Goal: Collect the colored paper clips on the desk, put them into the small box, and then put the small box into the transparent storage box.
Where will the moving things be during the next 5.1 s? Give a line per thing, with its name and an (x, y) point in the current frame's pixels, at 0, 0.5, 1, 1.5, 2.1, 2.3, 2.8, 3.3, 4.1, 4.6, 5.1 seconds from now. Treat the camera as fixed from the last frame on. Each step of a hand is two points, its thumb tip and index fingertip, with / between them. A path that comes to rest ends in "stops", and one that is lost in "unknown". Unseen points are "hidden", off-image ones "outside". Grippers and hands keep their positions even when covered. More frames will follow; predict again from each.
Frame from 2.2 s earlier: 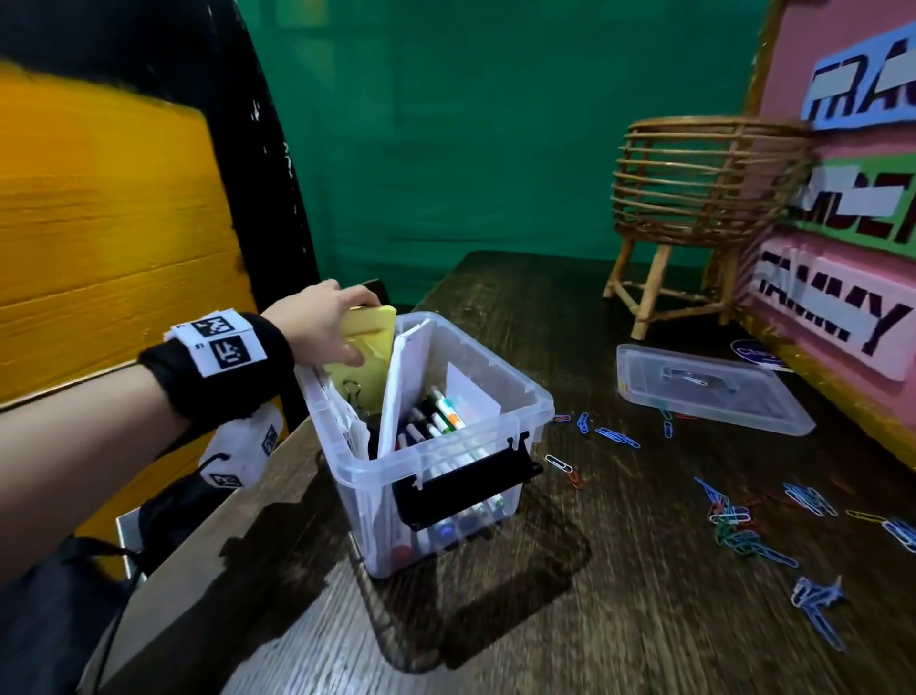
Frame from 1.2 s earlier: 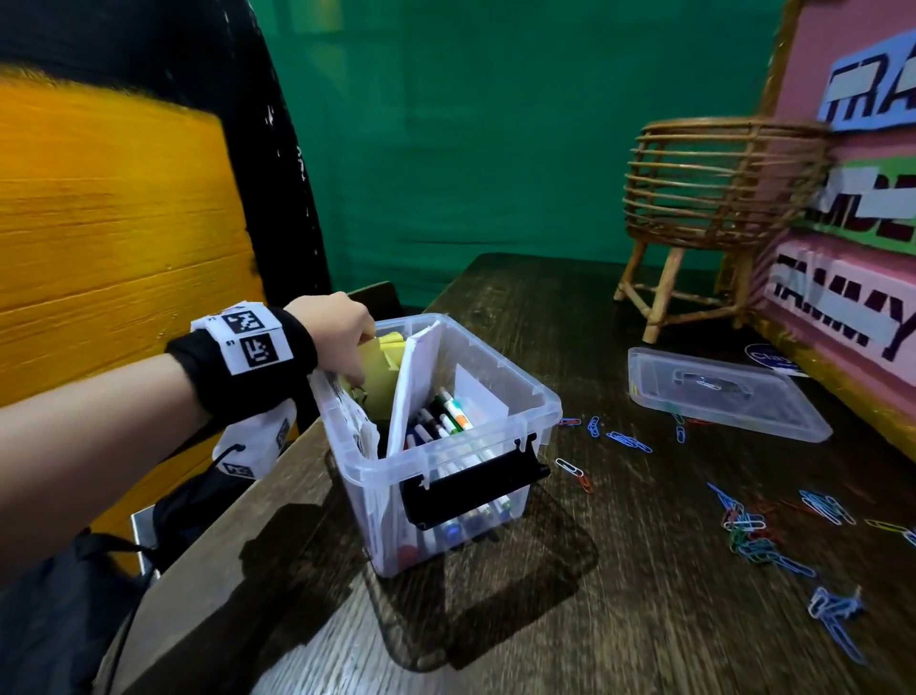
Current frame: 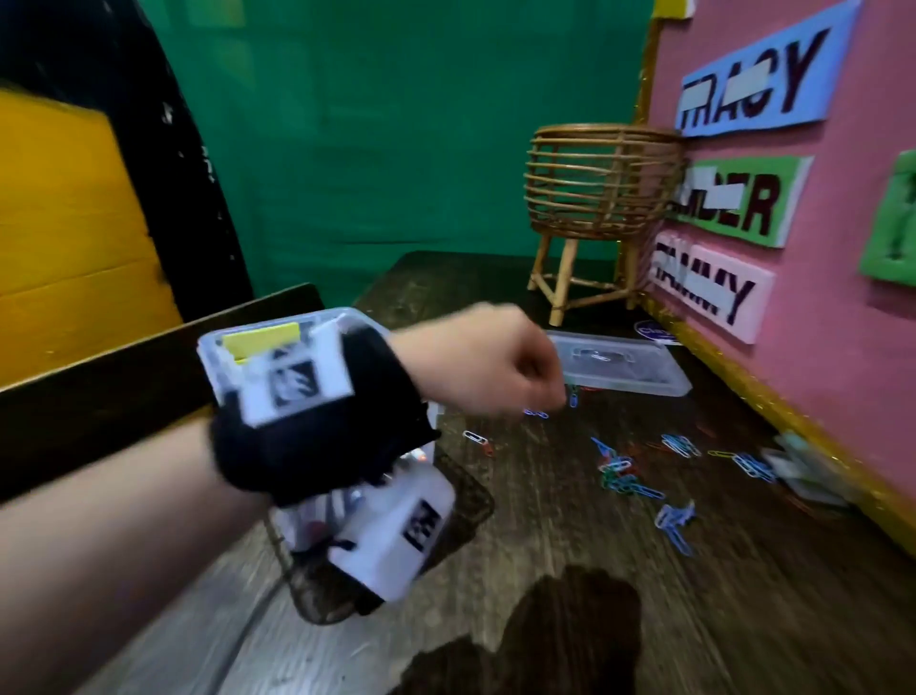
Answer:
clear storage box lid: (613, 364) (613, 364) (613, 364) (613, 364) (613, 364) (622, 369) (616, 388) (601, 386) (673, 352) (694, 310) (549, 345)
small clear hinged box: (804, 470) (804, 470) (771, 449) (741, 430) (772, 428) (773, 430) (792, 500) (773, 498) (786, 457) (786, 449) (791, 441)

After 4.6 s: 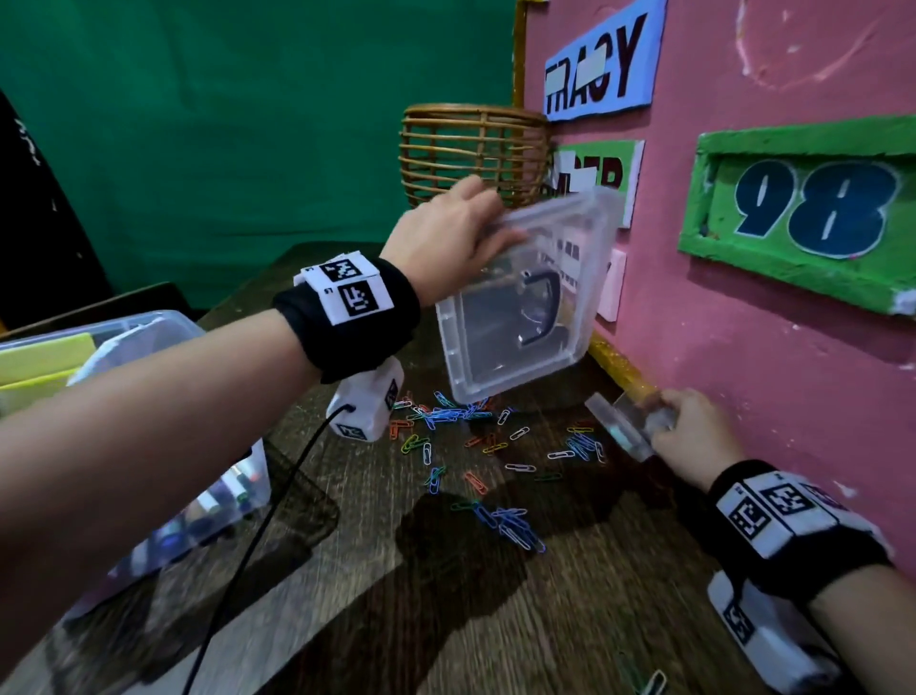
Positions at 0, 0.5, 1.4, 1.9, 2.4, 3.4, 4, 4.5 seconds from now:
clear storage box lid: (527, 294) (415, 336) (393, 331) stops
small clear hinged box: (627, 423) (631, 415) (640, 413) (648, 403) (646, 404) (476, 400) (501, 388) (597, 415)
left hand: (528, 223)/(492, 217) (369, 329)/(362, 339) (471, 551)/(480, 534) (577, 588)/(599, 573) (545, 486)/(547, 495) (450, 381)/(455, 375) (471, 375)/(474, 386) (436, 404)/(419, 382)
right hand: (659, 423)/(639, 412) (653, 425)/(658, 397) (651, 418)/(681, 391) (660, 413)/(694, 380) (663, 407)/(688, 380) (527, 483)/(559, 441) (539, 397)/(529, 378) (620, 422)/(615, 388)

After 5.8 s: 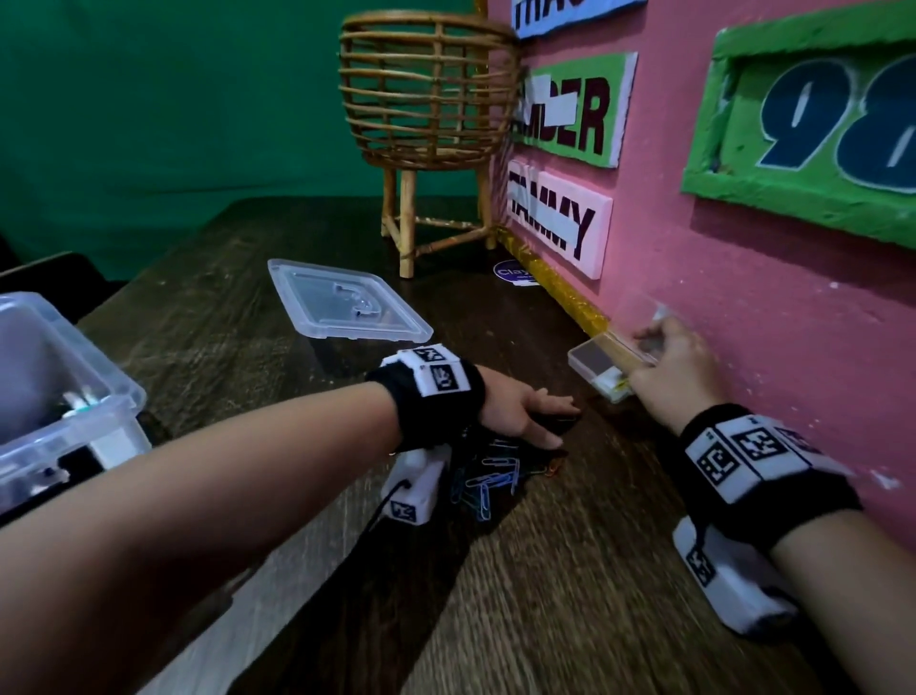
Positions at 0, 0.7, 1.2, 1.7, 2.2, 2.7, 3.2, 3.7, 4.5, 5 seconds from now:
small clear hinged box: (610, 363) (570, 389) (572, 391) (566, 398) (548, 417) (548, 423) (552, 426) (549, 424) (544, 423) (575, 394)
colored paper clips: (494, 466) (447, 582) (435, 558) (461, 538) (486, 517) (563, 583) (558, 584) (555, 541) (545, 532) (577, 447)
left hand: (560, 442)/(574, 407) (486, 472)/(504, 436) (484, 464)/(428, 369) (470, 474)/(483, 437) (513, 402)/(526, 371) (513, 411)/(555, 389) (536, 441)/(562, 427) (526, 409)/(571, 408) (533, 412)/(547, 405) (493, 432)/(504, 404)
right hand: (634, 361)/(637, 332) (608, 393)/(593, 361) (606, 398)/(594, 364) (599, 404)/(585, 367) (582, 420)/(558, 389) (583, 425)/(554, 390) (574, 430)/(546, 390) (568, 421)/(547, 386) (577, 417)/(549, 383) (622, 403)/(606, 363)

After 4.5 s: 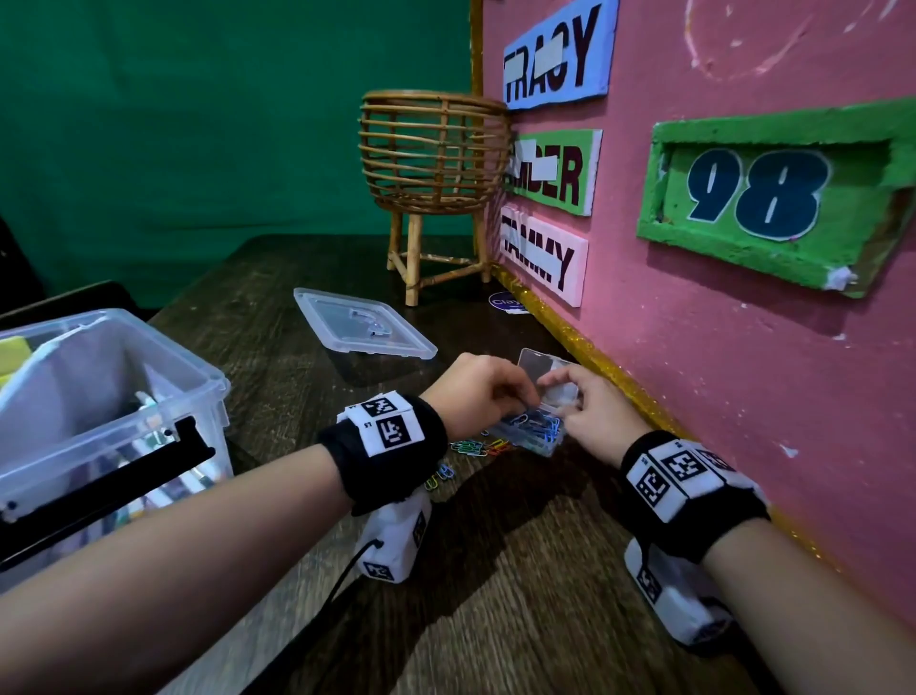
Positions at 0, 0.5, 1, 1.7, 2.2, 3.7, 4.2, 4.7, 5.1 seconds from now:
small clear hinged box: (532, 417) (558, 395) (552, 398) (534, 415) (530, 427) (530, 421) (535, 415) (536, 434) (531, 448)
colored paper clips: (527, 428) (550, 402) (544, 404) (525, 429) (528, 440) (530, 441) (531, 430) (531, 451) (514, 472)
left hand: (523, 405)/(535, 400) (491, 426)/(500, 405) (469, 453)/(479, 448) (438, 471)/(451, 457) (532, 420)/(539, 406) (528, 408)/(543, 401) (549, 527)/(581, 513) (470, 490)/(475, 456) (457, 516)/(493, 486)
right hand: (559, 412)/(536, 385) (595, 402)/(582, 370) (587, 404)/(573, 372) (568, 412)/(544, 385) (545, 417)/(529, 391) (542, 415)/(524, 388) (569, 408)/(548, 382) (561, 422)/(537, 400) (540, 436)/(521, 427)

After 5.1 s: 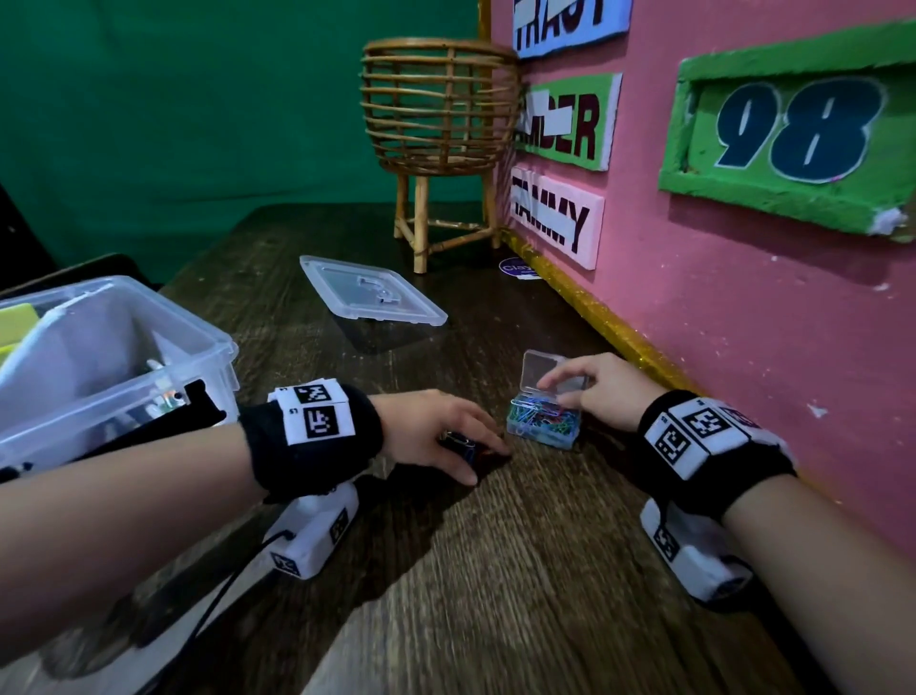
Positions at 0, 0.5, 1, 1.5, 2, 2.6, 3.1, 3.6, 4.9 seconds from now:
small clear hinged box: (545, 411) (545, 412) (534, 415) (530, 423) (531, 418) (529, 416) (524, 421) stops
left hand: (470, 478)/(507, 449) (519, 408)/(523, 395) (504, 398)/(514, 396) (530, 410)/(549, 416) (526, 400)/(540, 396) (436, 482)/(452, 402) (434, 452)/(445, 444) (537, 415)/(548, 404) (433, 488)/(454, 471)
right hand: (554, 399)/(534, 390) (552, 417)/(549, 413) (553, 422)/(545, 406) (546, 422)/(548, 416) (545, 418)/(558, 423) (557, 420)/(536, 401) (549, 425)/(528, 399) (543, 430)/(530, 404) (551, 430)/(532, 402)

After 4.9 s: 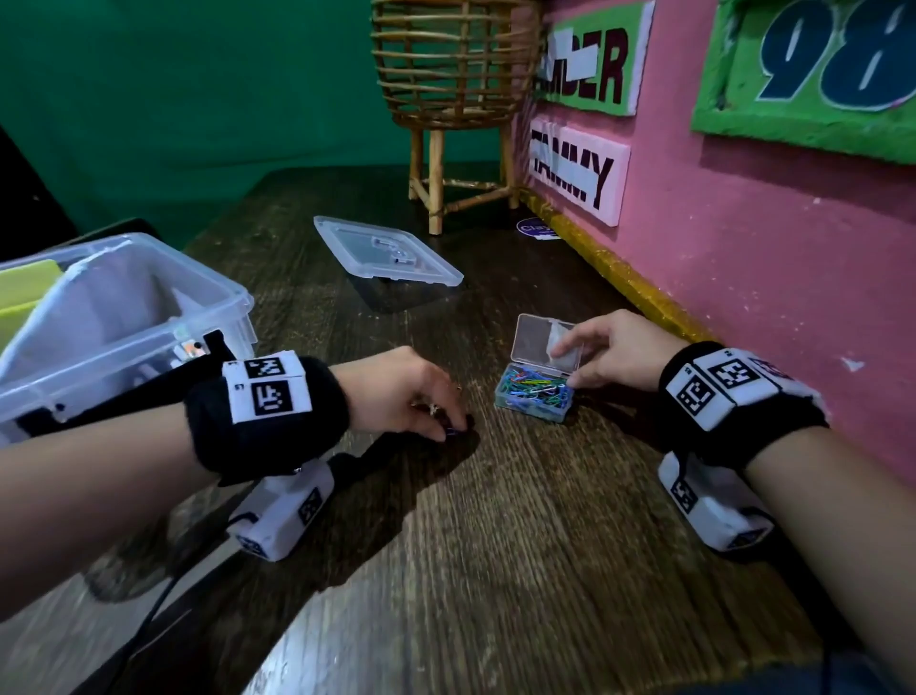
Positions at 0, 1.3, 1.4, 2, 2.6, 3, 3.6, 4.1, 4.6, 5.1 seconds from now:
left hand: (449, 441)/(469, 425) (524, 373)/(527, 360) (549, 373)/(554, 360) (464, 423)/(458, 401) (460, 420)/(461, 408) (525, 356)/(533, 346) (453, 426)/(446, 412) (500, 352)/(501, 348) (524, 349)/(519, 342) (525, 386)/(529, 368)
right hand: (568, 387)/(549, 359) (567, 388)/(549, 361) (566, 386)/(548, 359) (567, 387)/(550, 364) (566, 387)/(549, 364) (560, 383)/(551, 373) (557, 374)/(550, 360) (575, 345)/(570, 334) (531, 372)/(544, 371) (541, 405)/(533, 366)

